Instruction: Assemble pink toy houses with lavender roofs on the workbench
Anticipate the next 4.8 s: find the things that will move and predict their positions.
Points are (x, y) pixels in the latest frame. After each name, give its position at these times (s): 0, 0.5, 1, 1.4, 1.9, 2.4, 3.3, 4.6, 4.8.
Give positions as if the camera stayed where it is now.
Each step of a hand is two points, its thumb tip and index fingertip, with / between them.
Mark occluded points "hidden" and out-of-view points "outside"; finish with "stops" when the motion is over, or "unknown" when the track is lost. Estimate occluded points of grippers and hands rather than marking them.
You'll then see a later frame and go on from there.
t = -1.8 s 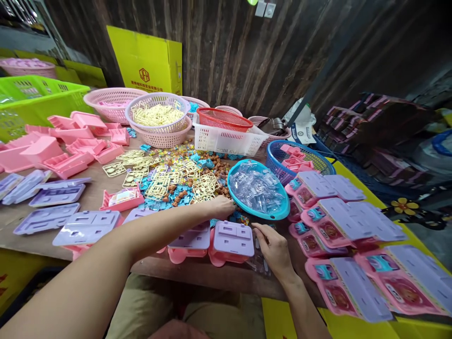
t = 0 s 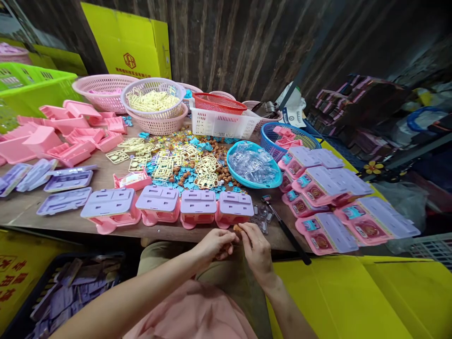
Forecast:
pink toy house with lavender roof: (235, 208) (237, 205) (236, 198) (235, 200) stops
pink toy house with lavender roof: (198, 207) (198, 207) (198, 207) (198, 207) (198, 207) (198, 207) (198, 207) (200, 196) (200, 196)
left hand: (239, 233)/(238, 243) (229, 221)/(233, 192) (231, 202)/(223, 193) (233, 200)/(224, 194) (230, 208)/(226, 197) (247, 201)/(242, 188) (213, 234)/(217, 236) (198, 201)/(210, 185) (197, 203)/(209, 185)
right hand: (245, 231)/(237, 225) (242, 224)/(234, 216) (241, 212)/(237, 203) (241, 211)/(237, 202) (242, 213)/(239, 209) (245, 225)/(244, 219) (213, 239)/(204, 230) (206, 207)/(202, 203) (205, 208)/(202, 205)

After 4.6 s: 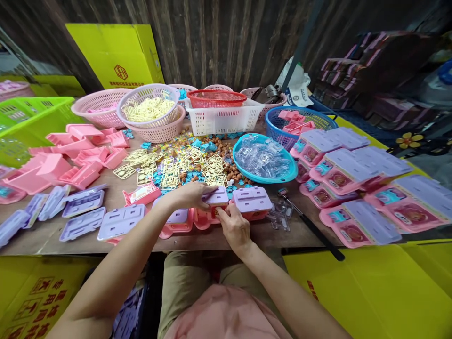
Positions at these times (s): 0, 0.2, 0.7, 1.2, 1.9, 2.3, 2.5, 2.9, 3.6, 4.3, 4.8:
pink toy house with lavender roof: (211, 205) (211, 206) (214, 210) (217, 211) (217, 211) (217, 211) (217, 211) (217, 211) (209, 210) (205, 217) (202, 217)
clear plastic window piece: hidden hidden hidden hidden hidden hidden hidden hidden (293, 194) (236, 206) (231, 205)
left hand: (210, 208)/(220, 188) (209, 210)/(219, 188) (208, 217)/(219, 193) (229, 216)/(235, 192) (253, 207)/(249, 185) (255, 201)/(247, 189) (255, 204)/(248, 188) (249, 225)/(252, 190) (217, 213)/(224, 188) (219, 209)/(224, 192) (219, 208)/(224, 194)
right hand: (220, 213)/(215, 208) (218, 214)/(215, 210) (233, 228)/(222, 221) (274, 229)/(278, 217) (253, 209)/(261, 197) (253, 206)/(258, 199) (255, 208)/(258, 200) (277, 209)/(275, 200) (299, 193)/(299, 193) (237, 205)/(233, 200) (230, 204)/(231, 205)

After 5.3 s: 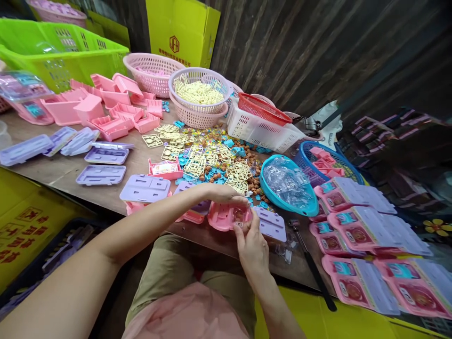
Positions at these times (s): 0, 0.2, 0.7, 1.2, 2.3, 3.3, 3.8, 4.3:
clear plastic window piece: (242, 218) (242, 219) (238, 218) (253, 218) (248, 215) (236, 223) (235, 226) hidden
left hand: (247, 206)/(245, 205) (242, 214)/(244, 197) (243, 211)/(242, 198) (245, 210)/(243, 202) (244, 208)/(239, 208) (236, 221)/(240, 202) (237, 224)/(244, 205) (219, 226)/(239, 194)
right hand: (236, 222)/(248, 208) (235, 225)/(249, 213) (229, 217)/(242, 211) (251, 223)/(258, 208) (247, 220)/(249, 208) (230, 222)/(232, 212) (235, 228)/(241, 217) (290, 226)/(286, 220)

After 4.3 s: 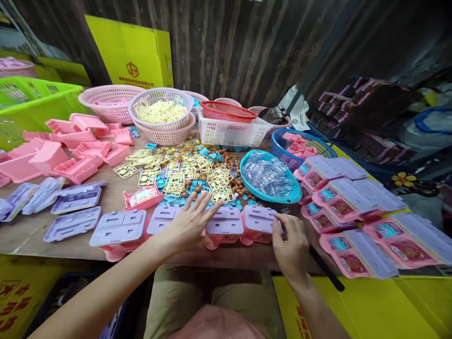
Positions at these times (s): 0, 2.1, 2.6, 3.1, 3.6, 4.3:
pink toy house with lavender roof: (167, 224) hidden (165, 223) (171, 222) (173, 220) (170, 233)
right hand: (275, 222)/(270, 217) (180, 223)/(178, 231) (181, 222)/(179, 225) (256, 213)/(252, 208) (283, 244)/(280, 239) (198, 231)/(197, 216)

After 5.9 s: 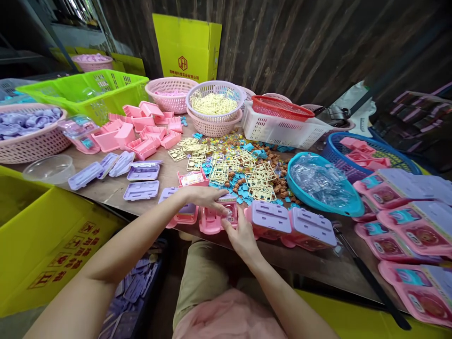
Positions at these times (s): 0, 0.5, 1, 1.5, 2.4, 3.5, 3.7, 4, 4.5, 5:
pink toy house with lavender roof: (218, 216) (229, 215) stops
pink toy house with lavender roof: (178, 206) (178, 206) (182, 207) (177, 214) (176, 216) (178, 214) stops
clear plastic window piece: hidden hidden hidden hidden (196, 206) (188, 212) (188, 212) (188, 210) hidden hidden
left hand: (228, 213)/(231, 197) (235, 224)/(243, 201) (182, 215)/(195, 183) (185, 211)/(189, 190) (185, 205)/(191, 192) (186, 206)/(191, 193) (185, 208)/(190, 192) (185, 206)/(190, 191) (184, 190)/(190, 196) (185, 196)/(184, 199)
right hand: (225, 218)/(228, 203) (288, 238)/(283, 226) (331, 244)/(337, 236) unknown

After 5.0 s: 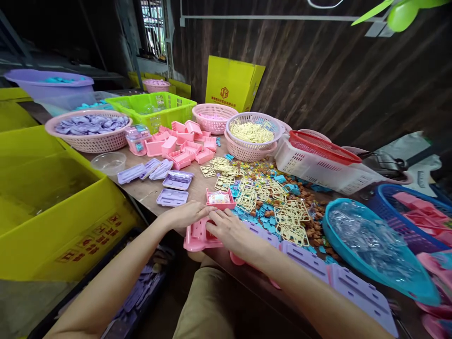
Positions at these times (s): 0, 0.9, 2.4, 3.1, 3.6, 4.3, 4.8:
pink toy house with lavender roof: (362, 299) (362, 299) (366, 303) (350, 301) (355, 304) stops
pink toy house with lavender roof: (203, 232) (201, 231) (228, 232) (243, 227) (248, 224) stops
small blue plastic piece: hidden hidden hidden hidden hidden (395, 317) outside
left hand: (214, 215)/(210, 217) (212, 208)/(210, 214) (229, 245)/(240, 217) (257, 246)/(264, 224) (303, 247)/(300, 251) (309, 247)/(307, 251) (317, 246)/(317, 252)
right hand: (212, 230)/(211, 231) (223, 233)/(219, 222) (339, 272)/(331, 260) (352, 276)/(341, 261) unknown

